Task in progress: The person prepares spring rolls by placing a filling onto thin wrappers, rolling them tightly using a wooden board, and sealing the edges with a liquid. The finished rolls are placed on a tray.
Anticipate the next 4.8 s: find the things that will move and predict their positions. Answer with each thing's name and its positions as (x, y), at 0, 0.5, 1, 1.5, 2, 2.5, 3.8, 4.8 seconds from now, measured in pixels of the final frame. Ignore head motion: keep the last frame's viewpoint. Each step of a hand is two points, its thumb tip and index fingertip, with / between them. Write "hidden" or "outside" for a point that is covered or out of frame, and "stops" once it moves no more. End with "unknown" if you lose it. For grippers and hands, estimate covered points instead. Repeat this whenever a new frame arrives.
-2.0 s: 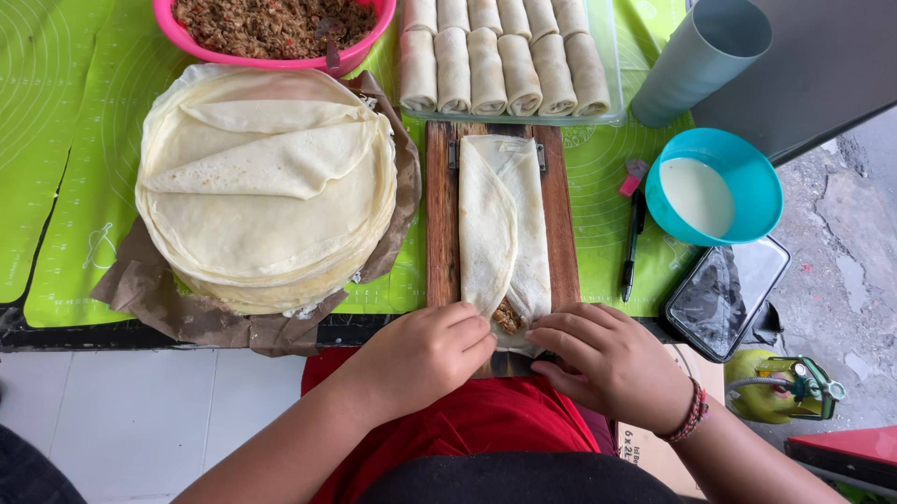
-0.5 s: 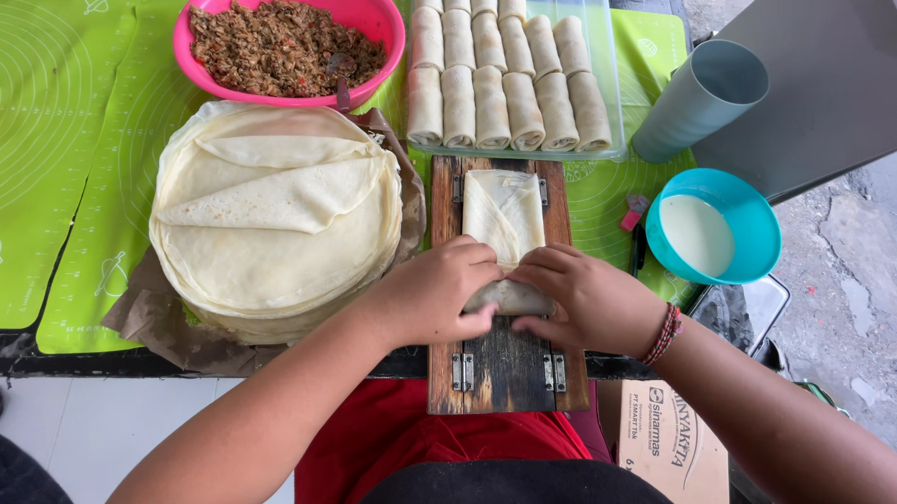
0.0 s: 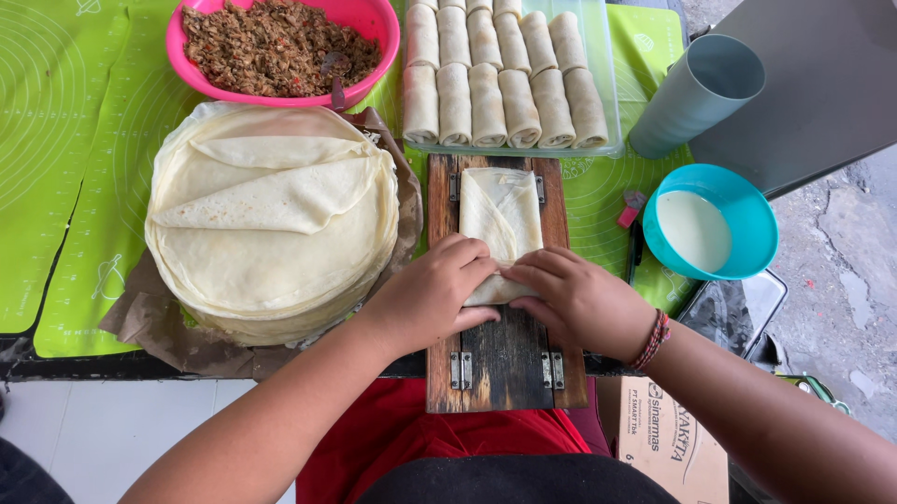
filled spring roll: (500, 249) (499, 241) (501, 234) (499, 222) (500, 305) (500, 292) (505, 273) (494, 276)
left hand: (495, 311)/(492, 274) (490, 279)/(492, 257) (488, 273)/(489, 245) (489, 249)/(497, 218) (486, 360)/(497, 319) (498, 333)/(493, 299) (485, 295)/(486, 260) (470, 295)/(483, 270)
right hand: (515, 302)/(511, 277) (513, 288)/(504, 260) (510, 283)/(509, 245) (516, 259)/(510, 220) (526, 363)/(510, 326) (507, 340)/(501, 306) (738, 229)/(705, 233) (501, 270)/(473, 250)

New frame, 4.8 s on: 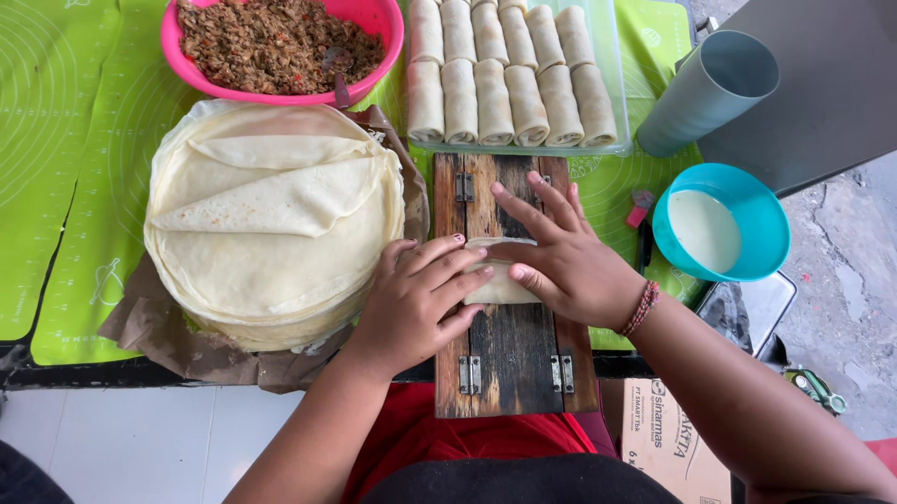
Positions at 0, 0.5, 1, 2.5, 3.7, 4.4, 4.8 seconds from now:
filled spring roll: (503, 279) (507, 277) (511, 274) (500, 236) outside outside outside
left hand: (478, 298)/(492, 273) (478, 297)/(488, 272) (487, 294)/(488, 262) (484, 246)/(482, 206) (500, 269)/(511, 233) (497, 273)/(508, 240) (202, 230)/(184, 198)
right hand: (511, 273)/(481, 252) (534, 289)/(511, 254) (553, 282)/(551, 239) (495, 259)/(492, 219) outside (431, 67)/(446, 72) (324, 232)/(293, 170)

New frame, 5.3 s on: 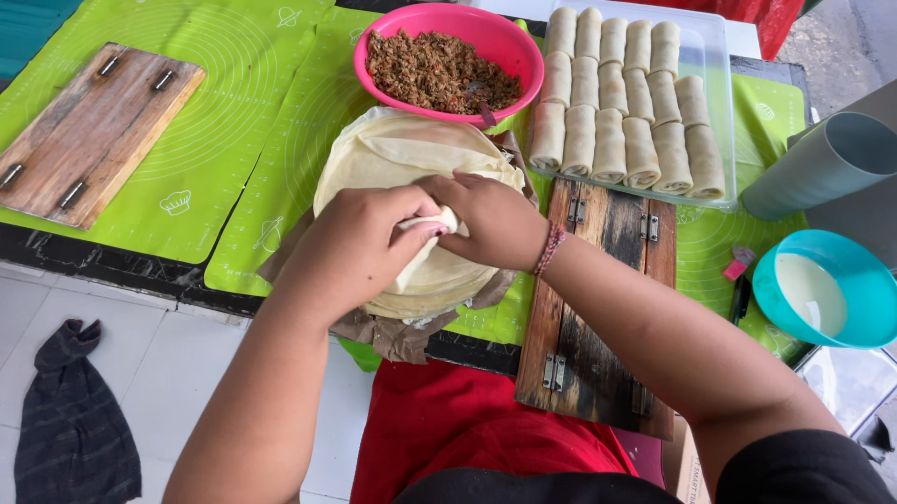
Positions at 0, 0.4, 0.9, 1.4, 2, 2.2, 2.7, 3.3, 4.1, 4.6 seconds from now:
thin round wrapper: (423, 231) (531, 200) (630, 277) (609, 284) (724, 286) (731, 275) (660, 285) (686, 289) (606, 303) (606, 303)
left hand: (431, 217)/(438, 219) (554, 297)/(515, 207) (595, 245)/(598, 239) (615, 246)/(636, 233) (709, 246)/(698, 250) (717, 269)/(694, 263) (719, 264)/(704, 269) (644, 222)/(632, 214) (578, 276)/(579, 276) (415, 102)/(391, 118)
right hand: (427, 240)/(423, 193) (559, 195)/(544, 149) (780, 228)/(767, 167) (603, 338)/(653, 265) outside outside (756, 312)/(748, 259) outside/(887, 220) (735, 364)/(727, 336) (489, 130)/(502, 121)

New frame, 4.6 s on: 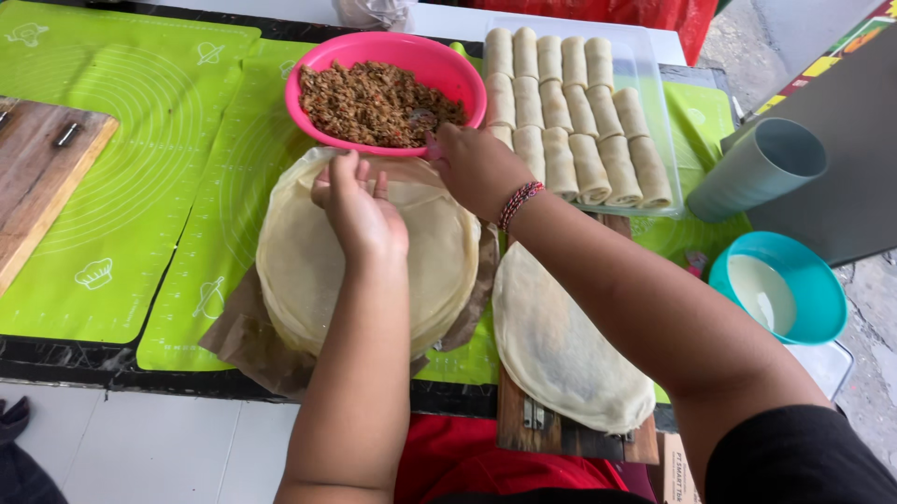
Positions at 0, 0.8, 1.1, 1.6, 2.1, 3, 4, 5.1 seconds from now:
metal spoon: (428, 130) (437, 112) (449, 76) (433, 103) (432, 96) (452, 111) (635, 365) (615, 371)
left hand: (352, 147)/(330, 162) (375, 156)/(359, 161) (379, 158)/(364, 161) (378, 153)/(361, 158) (377, 155)/(362, 157) (385, 144)/(355, 157) (474, 248)/(430, 225) (542, 386)/(538, 391)
right hand: (435, 164)/(447, 153) (489, 112)/(486, 124) (501, 92)/(492, 90) (444, 99)/(461, 120) (476, 90)/(487, 117) (487, 115)/(489, 132) (667, 393)/(668, 397) (657, 374)/(707, 409)

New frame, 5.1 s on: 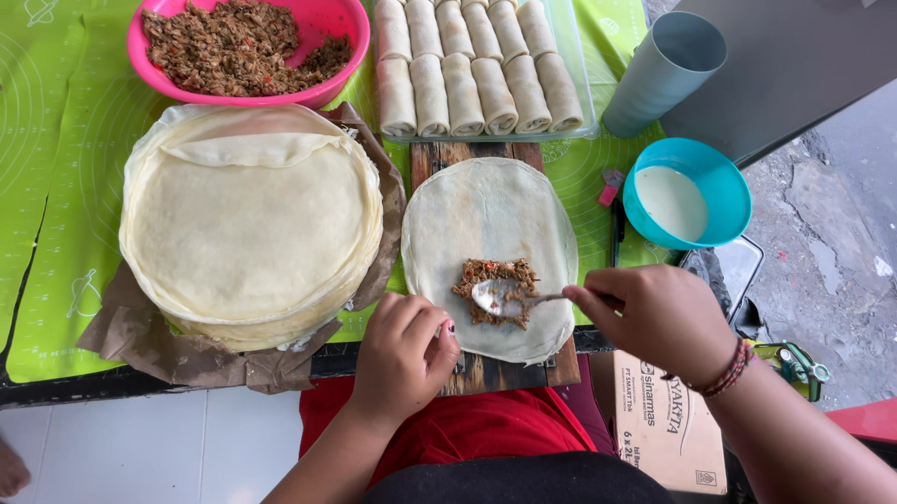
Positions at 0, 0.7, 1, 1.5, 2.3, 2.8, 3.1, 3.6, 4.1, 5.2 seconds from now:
metal spoon: (519, 297) (532, 305) (540, 296) (546, 306) (506, 118) (320, 52) (316, 51) (329, 49) (319, 62) (521, 289)
left hand: (447, 325)/(446, 330) (457, 311)/(456, 308) (451, 312)/(448, 309) (450, 313)/(447, 310) (446, 315)/(447, 315) (442, 321)/(444, 324) (439, 323)/(441, 323) (441, 322)/(444, 321) (439, 321)/(443, 319) (436, 313)/(438, 313)
right hand: (571, 295)/(619, 320) (582, 305)/(625, 330) (595, 299)/(635, 327) (593, 308)/(630, 328) (563, 123)/(596, 158) (374, 39)/(364, 68) (337, 43)/(375, 69) (365, 39)/(403, 60) (353, 49)/(393, 68) (578, 292)/(612, 320)

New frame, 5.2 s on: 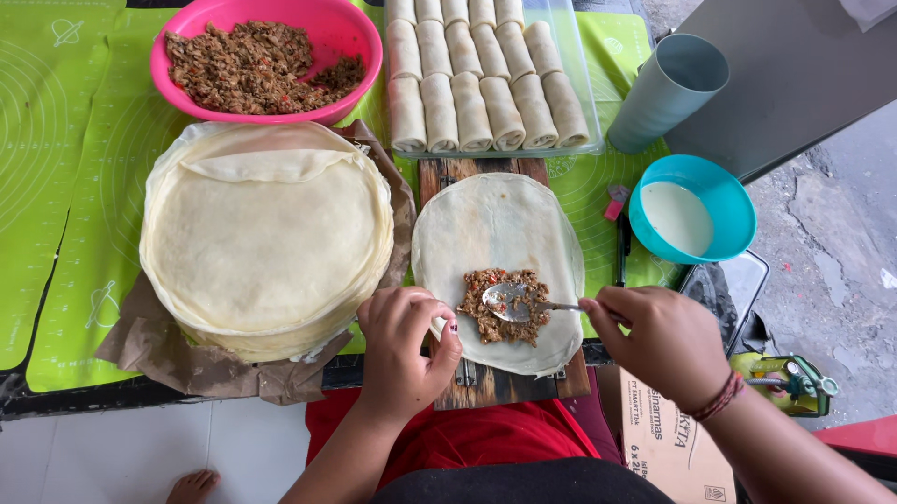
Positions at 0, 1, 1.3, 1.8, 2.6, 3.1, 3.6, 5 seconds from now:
thin round wrapper: (498, 272) (498, 272) (498, 272) (501, 265) (499, 271) (500, 268) (498, 265) (494, 243)
metal spoon: (530, 302) (346, 88) stops
left hand: (448, 326)/(449, 325) (439, 364)/(405, 397) (443, 423)/(428, 380) (508, 422)/(505, 358) (494, 361)/(483, 336) (487, 350)/(507, 359) (485, 348)/(495, 344) (493, 306)/(486, 275)
right hand: (587, 305)/(621, 334) (576, 309)/(593, 282) (615, 387)/(620, 374) (533, 417)/(527, 384) (501, 315)/(483, 300) (533, 401)/(517, 339) (508, 380)/(542, 327) (511, 317)/(507, 273)

